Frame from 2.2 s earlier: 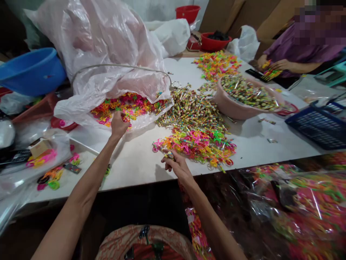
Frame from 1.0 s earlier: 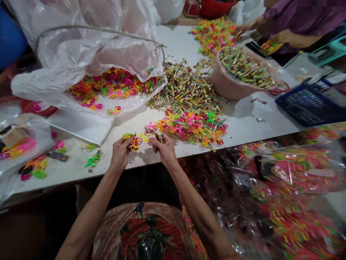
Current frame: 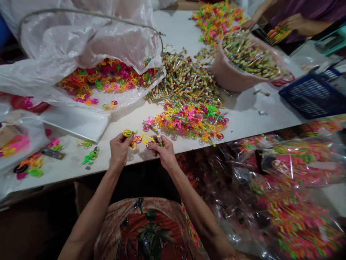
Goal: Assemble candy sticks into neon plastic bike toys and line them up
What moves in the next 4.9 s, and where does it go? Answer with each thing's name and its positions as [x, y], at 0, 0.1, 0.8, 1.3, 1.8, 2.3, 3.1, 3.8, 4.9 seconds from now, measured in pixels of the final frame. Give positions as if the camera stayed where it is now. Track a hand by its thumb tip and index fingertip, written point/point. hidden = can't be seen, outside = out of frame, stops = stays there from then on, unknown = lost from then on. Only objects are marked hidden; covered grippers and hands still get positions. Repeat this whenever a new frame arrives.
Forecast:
yellow toy bike with magenta wheels: [143, 139] [144, 140] [146, 143] [147, 144] [150, 144] [151, 144] [151, 144] [147, 143] [155, 142]
orange toy bike with yellow wheels: [132, 138] [132, 139] [135, 143] [136, 144] [136, 141] [137, 140] [137, 142] [139, 146] [144, 145]
small bunch of wrapped candy sticks: [159, 140] [159, 140] [158, 141] [160, 142] [161, 143] [162, 145] [161, 143] [161, 138] [157, 149]
left hand: [135, 135]/[133, 133] [136, 137]/[134, 135] [139, 140]/[137, 138] [139, 139]/[137, 138] [139, 146]/[137, 138] [140, 146]/[136, 139] [139, 145]/[136, 142] [142, 147]/[139, 146] [147, 145]/[143, 144]
right hand: [148, 143]/[153, 139] [149, 143]/[153, 139] [152, 144]/[155, 141] [153, 145]/[157, 142] [152, 145]/[156, 141] [152, 146]/[153, 143] [153, 144]/[154, 142] [154, 137]/[155, 135] [150, 148]/[150, 150]

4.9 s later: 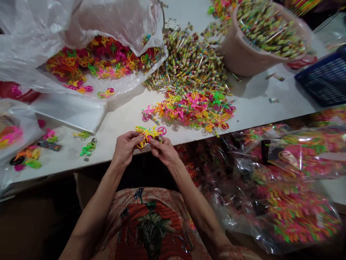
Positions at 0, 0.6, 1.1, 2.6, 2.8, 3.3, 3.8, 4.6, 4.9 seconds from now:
yellow toy bike with magenta wheels: [155, 133] [156, 134] [156, 152] [147, 136] [141, 137] [132, 135] [140, 133] [147, 129] [168, 109]
orange toy bike with yellow wheels: [143, 136] [143, 136] [144, 142] [124, 135] [126, 137] [118, 134] [125, 132] [134, 128] [129, 125]
small bunch of wrapped candy sticks: [157, 140] [158, 140] [162, 139] [158, 129] [150, 129] [153, 121] [157, 124] [166, 125] [159, 125]
left hand: [147, 136]/[142, 135] [149, 135]/[144, 135] [147, 145]/[144, 141] [135, 141]/[131, 133] [139, 138]/[133, 133] [132, 133]/[130, 131] [140, 133]/[138, 130] [150, 127]/[145, 127] [130, 121]/[135, 119]
right hand: [149, 139]/[150, 141] [151, 139]/[151, 140] [150, 150]/[151, 142] [148, 132]/[150, 131] [137, 130]/[142, 132] [146, 122]/[151, 127] [147, 123]/[154, 125] [154, 123]/[157, 126] [165, 114]/[166, 106]

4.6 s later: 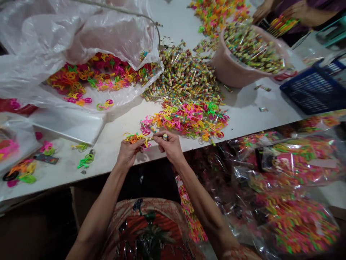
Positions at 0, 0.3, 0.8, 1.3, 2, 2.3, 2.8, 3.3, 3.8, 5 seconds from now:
yellow toy bike with magenta wheels: [145, 141] [166, 121] hidden hidden hidden hidden hidden hidden hidden hidden
orange toy bike with yellow wheels: [132, 139] [128, 136] [135, 144] [139, 145] [144, 147] [151, 135] [152, 130] [152, 130] [152, 130] hidden
small bunch of wrapped candy sticks: [163, 136] [157, 137] [146, 137] [150, 141] [150, 147] [158, 132] hidden hidden hidden hidden
yellow toy bike with green and magenta wheels: [105, 105] [105, 105] [105, 105] [105, 105] [105, 105] [105, 105] [110, 103] [116, 107] [130, 124] [143, 133]
left hand: [148, 139]/[143, 138] [129, 133]/[134, 131] [138, 143]/[140, 137] [141, 145]/[139, 142] [146, 147]/[141, 147] [150, 137]/[148, 134] [110, 110]/[114, 108] [113, 104]/[114, 103] [132, 125]/[128, 126] [145, 134]/[139, 134]
right hand: [152, 135]/[155, 137] [162, 126]/[163, 118] [139, 141]/[136, 137] [147, 144]/[148, 141] [145, 145]/[150, 148] [155, 132]/[157, 135] [166, 93]/[161, 94] [155, 88]/[152, 86] [135, 121]/[136, 122] [145, 125]/[151, 133]

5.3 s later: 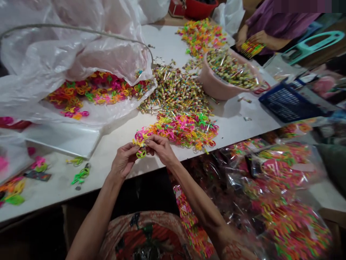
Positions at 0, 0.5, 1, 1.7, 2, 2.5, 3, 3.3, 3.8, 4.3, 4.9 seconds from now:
yellow toy bike with green and magenta wheels: [141, 145] [137, 148] [130, 149] [128, 157] [133, 162] [136, 146] [132, 155] [137, 155] [135, 154] [136, 153] [143, 150]
black slotted plastic rack: hidden hidden hidden hidden hidden hidden hidden hidden hidden outside [132, 173]
left hand: [141, 147]/[138, 147] [141, 145]/[139, 149] [135, 145]/[134, 149] [134, 156]/[131, 160] [124, 161]/[124, 153] [90, 168]/[94, 161] [117, 169]/[121, 164] [14, 230]/[24, 222] [62, 245]/[63, 225] outside [120, 177]/[117, 167]
right hand: [144, 140]/[147, 146] [142, 141]/[144, 146] [137, 146]/[140, 144] [133, 159]/[137, 156] [134, 162]/[137, 160] [136, 151]/[139, 149] [140, 158]/[143, 158] [136, 158]/[140, 155] [137, 159]/[140, 154] [138, 159]/[140, 154] [144, 156]/[143, 153]

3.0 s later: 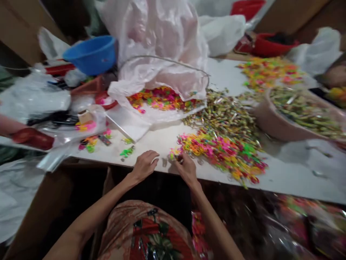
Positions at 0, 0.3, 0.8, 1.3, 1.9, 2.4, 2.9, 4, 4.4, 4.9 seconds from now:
yellow toy bike with green and magenta wheels: [175, 154] [180, 156] [178, 154] [178, 154] [184, 154] [174, 148] [183, 148] [169, 144] [160, 144] [147, 149]
black slotted plastic rack: hidden hidden hidden [78, 175] [168, 168] [168, 161] [170, 158] stops
left hand: [159, 159]/[162, 157] [89, 164]/[91, 162] [96, 194]/[101, 181] [63, 176]/[68, 175] [160, 166]/[157, 158] [158, 156]/[158, 147] [161, 151]/[167, 146] [153, 152]/[154, 145] [150, 152]/[153, 140] [150, 153]/[150, 139]
right hand: [179, 160]/[181, 162] [175, 159]/[178, 158] [175, 159]/[178, 157] [176, 160]/[178, 157] [183, 160]/[182, 158] [175, 155]/[178, 155] [173, 148]/[174, 150] [161, 147]/[163, 149] [153, 148]/[154, 149] [152, 150]/[149, 147]

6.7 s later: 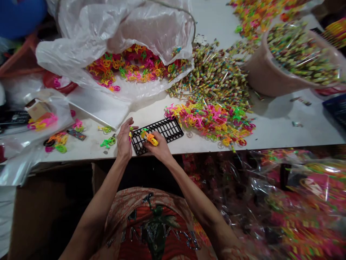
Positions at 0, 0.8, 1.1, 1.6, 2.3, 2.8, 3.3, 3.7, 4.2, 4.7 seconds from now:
orange toy bike with yellow wheels: [150, 138] [145, 146] [144, 148] [136, 149] [132, 149] [129, 148] [133, 148] [135, 146] stops
yellow toy bike with green and magenta wheels: [131, 133] [131, 135] [131, 137] [130, 140] [129, 134] [128, 128] [132, 127] [134, 127] [135, 126] [136, 124]
black slotted plastic rack: [157, 136] [157, 134] [156, 135] [157, 136] [158, 135] [158, 134] [159, 135] [162, 133] stops
yellow toy bike with magenta wheels: hidden hidden hidden hidden hidden hidden [180, 112] [153, 123] [144, 124] [140, 126]
left hand: [128, 123]/[132, 117] [129, 123]/[133, 118] [129, 124]/[133, 118] [129, 125]/[132, 116] [122, 124]/[124, 115] [139, 130]/[126, 112] [138, 130]/[130, 112] [138, 126]/[135, 112] [135, 120]/[132, 111] [137, 120]/[135, 113]
right hand: [144, 143]/[149, 141] [139, 150]/[142, 152] [141, 151]/[140, 154] [137, 151]/[137, 152] [136, 150]/[136, 147] [137, 149]/[137, 146] [181, 122]/[176, 120] [155, 130]/[154, 129] [141, 128]/[140, 129] [141, 128]/[139, 131]

